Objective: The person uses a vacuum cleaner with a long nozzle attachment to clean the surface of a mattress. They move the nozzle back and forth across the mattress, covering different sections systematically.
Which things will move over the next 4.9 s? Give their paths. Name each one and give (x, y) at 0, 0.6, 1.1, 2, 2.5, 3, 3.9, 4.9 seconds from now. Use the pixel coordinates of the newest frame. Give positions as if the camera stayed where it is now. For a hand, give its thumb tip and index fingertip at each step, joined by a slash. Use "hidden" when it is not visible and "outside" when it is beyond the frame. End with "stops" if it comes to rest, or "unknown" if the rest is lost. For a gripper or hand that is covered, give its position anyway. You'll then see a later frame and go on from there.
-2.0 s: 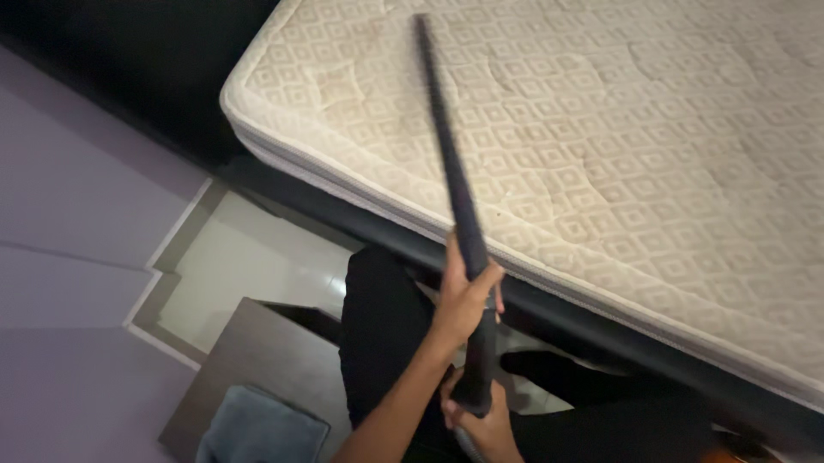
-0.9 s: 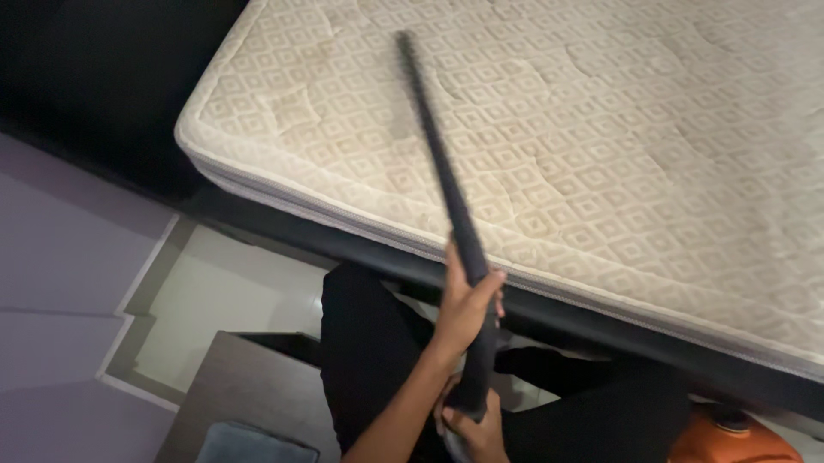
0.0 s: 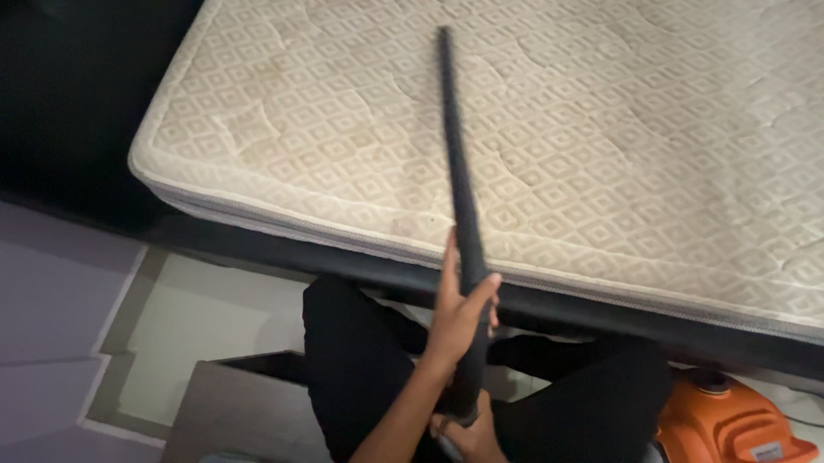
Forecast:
black vacuum wand with gray hose: (465, 223) (499, 211) (553, 196) (506, 204) (573, 218) (609, 220) (595, 215) (583, 210)
left hand: (498, 277)/(454, 224) (526, 273)/(488, 216) (566, 260)/(533, 201) (542, 269)/(508, 213) (590, 276)/(562, 219) (615, 278)/(589, 220) (630, 281)/(596, 218) (606, 262)/(570, 208)
right hand: (432, 413)/(434, 396) (442, 398)/(446, 384) (468, 381)/(471, 365) (462, 404)/(467, 392) (478, 392)/(479, 381) (492, 384)/(494, 365) (496, 389)/(495, 382) (495, 388)/(494, 382)

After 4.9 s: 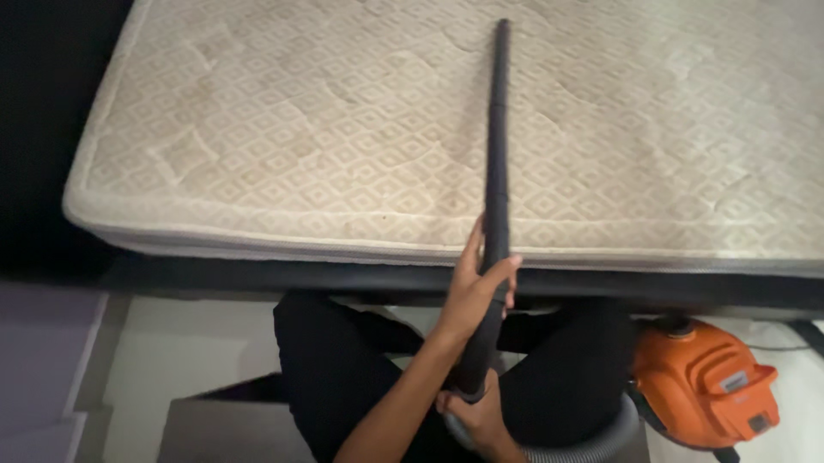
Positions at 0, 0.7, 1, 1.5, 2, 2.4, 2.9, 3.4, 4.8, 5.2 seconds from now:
black vacuum wand with gray hose: (497, 206) (424, 207) (450, 194) (399, 199) (330, 193) (300, 154) (332, 183) (364, 190) (311, 203) (368, 172)
left hand: (516, 259)/(483, 207) (472, 248)/(444, 212) (474, 235)/(456, 201) (429, 228)/(408, 200) (361, 192)/(307, 170) (328, 149)/(314, 134) (361, 197)/(309, 164) (368, 212)/(346, 174) (356, 248)/(304, 201) (397, 241)/(362, 179)
right hand: (439, 393)/(439, 386) (437, 397)/(436, 379) (438, 380)/(442, 365) (426, 378)/(426, 363) (407, 385)/(401, 365) (354, 371)/(349, 355) (364, 372)/(351, 347) (363, 368)/(368, 347) (355, 375)/(356, 359) (370, 356)/(369, 346)

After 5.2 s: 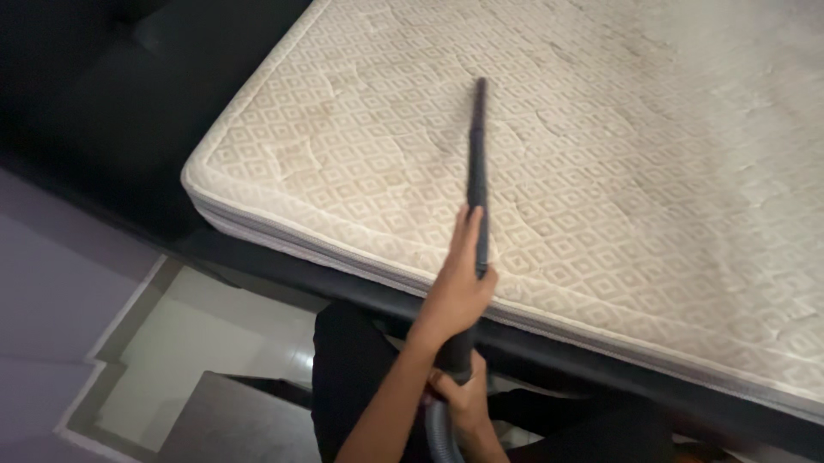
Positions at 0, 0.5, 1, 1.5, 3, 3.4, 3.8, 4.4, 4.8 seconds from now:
black vacuum wand with gray hose: (478, 199) (494, 195) (421, 200) (490, 203) (510, 205) (519, 213) (527, 185) (555, 205) (499, 217)
left hand: (491, 267)/(474, 203) (511, 261)/(498, 199) (467, 262)/(444, 202) (511, 269)/(518, 216) (514, 316)/(502, 266) (490, 381)/(509, 379) (513, 398)/(523, 403) (523, 417)/(518, 419) (531, 428)/(527, 438)
right hand: (432, 369)/(430, 360) (452, 359)/(453, 352) (437, 383)/(427, 369) (447, 377)/(442, 368) (485, 364)/(482, 338) (493, 318)/(519, 279) (506, 251)/(545, 197) (530, 284)/(571, 231) (512, 296)/(536, 233)

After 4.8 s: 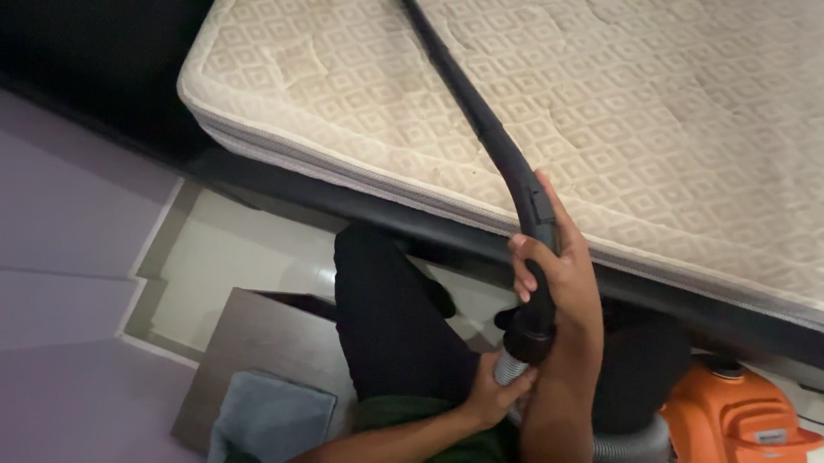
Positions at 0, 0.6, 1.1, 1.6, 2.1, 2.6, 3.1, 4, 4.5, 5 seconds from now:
black vacuum wand with gray hose: (505, 154) (542, 156) (607, 158) (605, 158) (555, 167) (598, 171) (678, 180) (645, 187) (715, 202) (798, 235)
left hand: (535, 371)/(531, 381) (538, 372)/(534, 380) (540, 364)/(535, 375) (547, 373)/(539, 385) (547, 385)/(543, 388) (555, 390)/(548, 391) (558, 388)/(550, 392) (576, 416)/(564, 414) (575, 411)/(567, 412) (584, 412)/(574, 413)
right hand: (519, 241)/(547, 171) (535, 241)/(571, 174) (562, 233)/(625, 177) (581, 238)/(628, 180) (560, 252)/(593, 184) (577, 257)/(627, 188) (617, 259)/(694, 204) (641, 283)/(688, 220) (659, 286)/(738, 234) (703, 297)/(803, 264)

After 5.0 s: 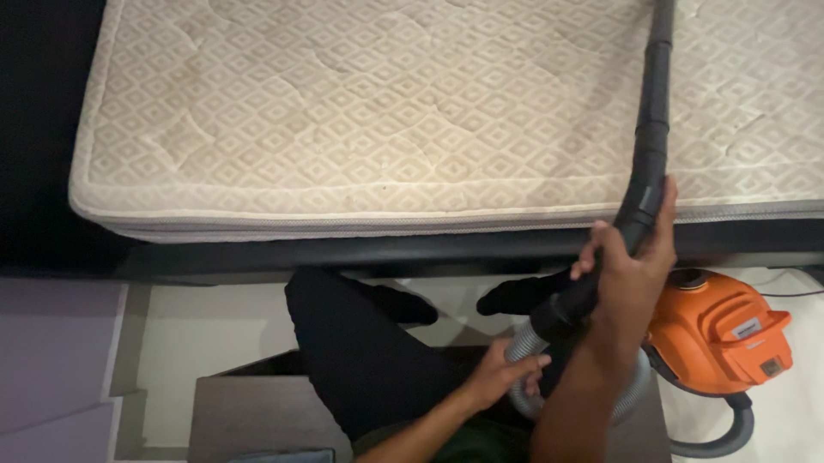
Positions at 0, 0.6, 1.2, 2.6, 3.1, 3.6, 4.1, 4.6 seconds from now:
black vacuum wand with gray hose: (651, 148) (703, 162) (686, 146) (599, 131) (518, 136) (483, 151) (475, 148) (480, 140)
left hand: (547, 362)/(541, 366) (559, 360)/(551, 368) (569, 356)/(561, 363) (548, 347)/(543, 359) (538, 358)/(535, 363) (534, 370)/(532, 364) (535, 363)/(533, 362) (536, 356)/(534, 361)
right hand: (595, 228)/(660, 172) (635, 231)/(715, 186) (641, 220)/(703, 166) (564, 210)/(610, 144) (523, 222)/(545, 150) (506, 235)/(520, 164) (494, 237)/(509, 162) (480, 237)/(503, 161)

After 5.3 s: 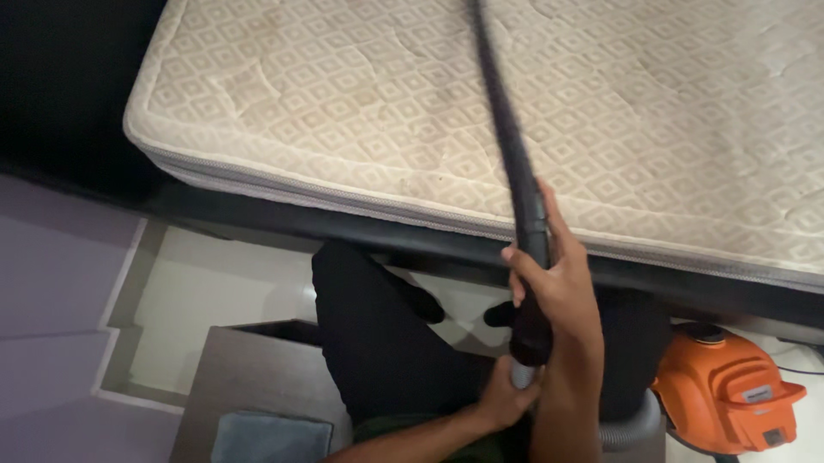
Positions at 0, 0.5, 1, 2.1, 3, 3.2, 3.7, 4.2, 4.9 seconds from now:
black vacuum wand with gray hose: (515, 158) (548, 149) (499, 149) (429, 170) (496, 161) (483, 165) (505, 158) (498, 169) (514, 170)
left hand: (545, 375)/(537, 369) (546, 372)/(542, 378) (537, 371)/(533, 363) (533, 370)/(529, 354) (553, 372)/(549, 364) (551, 371)/(548, 360) (557, 376)/(551, 367) (538, 381)/(533, 374) (517, 379)/(514, 379)
right hand: (510, 254)/(539, 181) (533, 237)/(564, 169) (506, 239)/(526, 171) (468, 261)/(474, 190) (501, 248)/(514, 183) (487, 259)/(500, 188) (500, 255)/(517, 186) (494, 259)/(512, 194) (497, 252)/(523, 190)

